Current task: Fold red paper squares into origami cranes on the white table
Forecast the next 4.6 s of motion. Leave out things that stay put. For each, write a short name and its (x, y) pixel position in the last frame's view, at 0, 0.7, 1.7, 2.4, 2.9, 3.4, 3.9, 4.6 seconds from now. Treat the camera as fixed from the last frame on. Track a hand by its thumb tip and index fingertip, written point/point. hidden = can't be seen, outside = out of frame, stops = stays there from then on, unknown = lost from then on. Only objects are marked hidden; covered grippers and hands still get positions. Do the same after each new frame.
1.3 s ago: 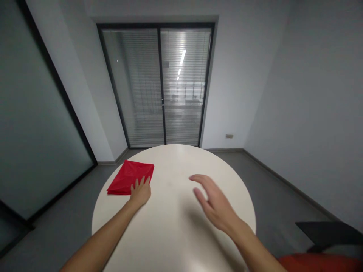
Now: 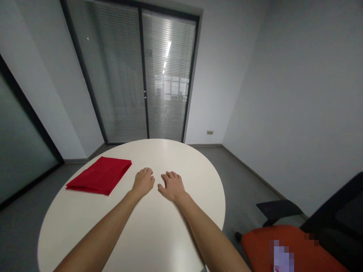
left hand: (151, 176)/(153, 174) (153, 179)/(152, 170) (152, 179)/(152, 171) (153, 179)/(151, 170) (152, 179)/(151, 170) (123, 170)/(117, 164) (122, 168)/(121, 170) (123, 170)/(122, 170)
right hand: (159, 185)/(162, 176) (160, 177)/(164, 167) unknown

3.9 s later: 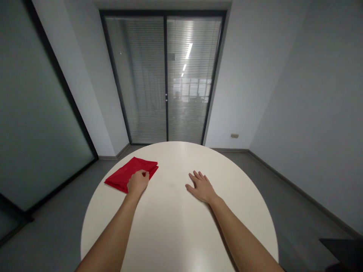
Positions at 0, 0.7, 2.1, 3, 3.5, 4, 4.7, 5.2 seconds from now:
red paper square: (132, 174) (134, 173) (179, 184) (190, 197) (186, 194) (185, 193) (185, 192) (187, 189)
left hand: (148, 172)/(147, 173) (149, 173)/(148, 173) (192, 199)/(194, 200) (188, 198)/(184, 184) (182, 193)/(182, 183) (180, 190)/(183, 179) (180, 190)/(178, 179) (183, 199)/(185, 186)
right hand: (187, 186)/(190, 174) (187, 186)/(190, 174) (203, 171)/(198, 168) (189, 183)/(190, 175) (182, 188)/(182, 179) (184, 189)/(183, 177) (189, 191)/(185, 182) (191, 192)/(189, 181)

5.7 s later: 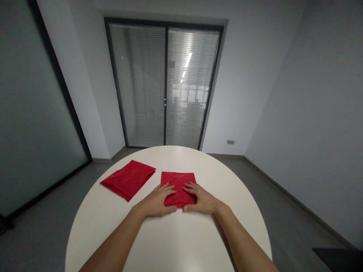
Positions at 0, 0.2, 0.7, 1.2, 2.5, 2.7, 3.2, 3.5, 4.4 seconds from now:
left hand: (176, 210)/(178, 191) (174, 212)/(176, 190) (172, 203)/(173, 194) (167, 186)/(168, 187) (177, 197)/(177, 185) (176, 198)/(177, 185) (175, 197)/(177, 186) (174, 198)/(173, 185) (168, 192)/(171, 181)
right hand: (185, 210)/(184, 187) (187, 214)/(184, 188) (190, 200)/(191, 203) (193, 198)/(189, 186) (176, 192)/(174, 181) (178, 193)/(180, 182) (179, 194)/(179, 184) (184, 192)/(187, 181) (182, 202)/(183, 184)

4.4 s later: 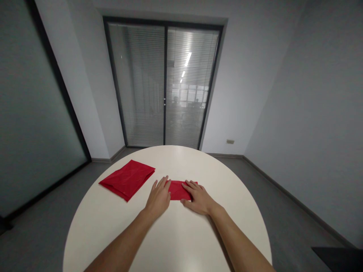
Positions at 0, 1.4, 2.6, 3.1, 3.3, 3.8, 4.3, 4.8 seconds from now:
red paper square: (179, 190) (177, 189) (175, 185) (181, 184) (181, 185) (180, 197) (177, 206) (178, 208)
left hand: (168, 192)/(171, 180) (174, 193)/(177, 193) (171, 195)/(174, 194) (170, 184)/(173, 183) (170, 181)/(172, 179) (174, 183)/(175, 184) (171, 192)/(174, 192) (176, 195)/(179, 185)
right hand: (182, 201)/(183, 184) (186, 202)/(181, 189) (190, 192)/(186, 193) (192, 182)/(189, 182) (192, 180)/(191, 179) (195, 177)/(195, 176) (190, 187)/(191, 187) (192, 189)/(189, 184)

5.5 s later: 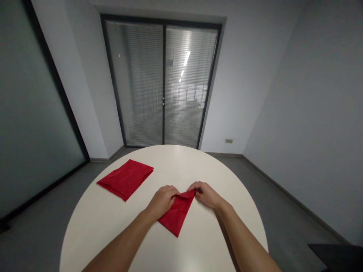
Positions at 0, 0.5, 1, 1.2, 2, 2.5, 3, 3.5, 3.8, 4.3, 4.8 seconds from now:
red paper square: (177, 210) (177, 208) (178, 203) (178, 202) (177, 188) (181, 184) (182, 184) (183, 183) (184, 183) (183, 186) (185, 188)
left hand: (173, 196)/(181, 198) (173, 192)/(177, 187) (176, 191)/(177, 184) (176, 190)/(177, 183) (164, 188)/(169, 183) (171, 188)/(174, 186) (171, 185)/(173, 183) (172, 184)/(173, 184) (174, 185)/(174, 185) (170, 184)/(173, 183) (170, 185)/(174, 185)
right hand: (198, 195)/(188, 194) (192, 189)/(189, 190) (190, 183)/(189, 179) (192, 183)/(191, 179) (182, 204)/(176, 191) (189, 184)/(187, 183) (189, 184)/(188, 178) (191, 185)/(190, 176) (192, 183)/(191, 179) (195, 184)/(191, 183) (197, 182)/(191, 185)

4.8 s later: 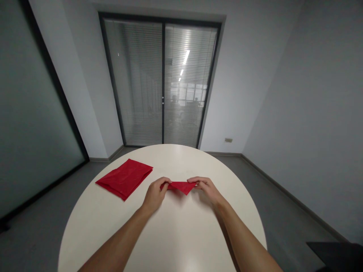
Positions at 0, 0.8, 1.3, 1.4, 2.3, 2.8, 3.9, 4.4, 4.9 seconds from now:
red paper square: (181, 187) (176, 184) (171, 185) (171, 185) (173, 183) (176, 187) stops
left hand: (167, 184)/(172, 184) (172, 188)/(174, 188) (172, 195)/(176, 195) (174, 196)/(178, 195) (169, 194)/(172, 187) (170, 198)/(174, 194) (173, 207)/(178, 198) (173, 205)/(179, 196) (171, 207)/(176, 193)
right hand: (194, 181)/(188, 183) (186, 186)/(183, 186) (185, 195)/(181, 196) (181, 195)/(176, 192) (178, 194)/(177, 184) (187, 192)/(180, 186) (186, 185)/(187, 176) (187, 184)/(187, 176) (180, 196)/(177, 191)

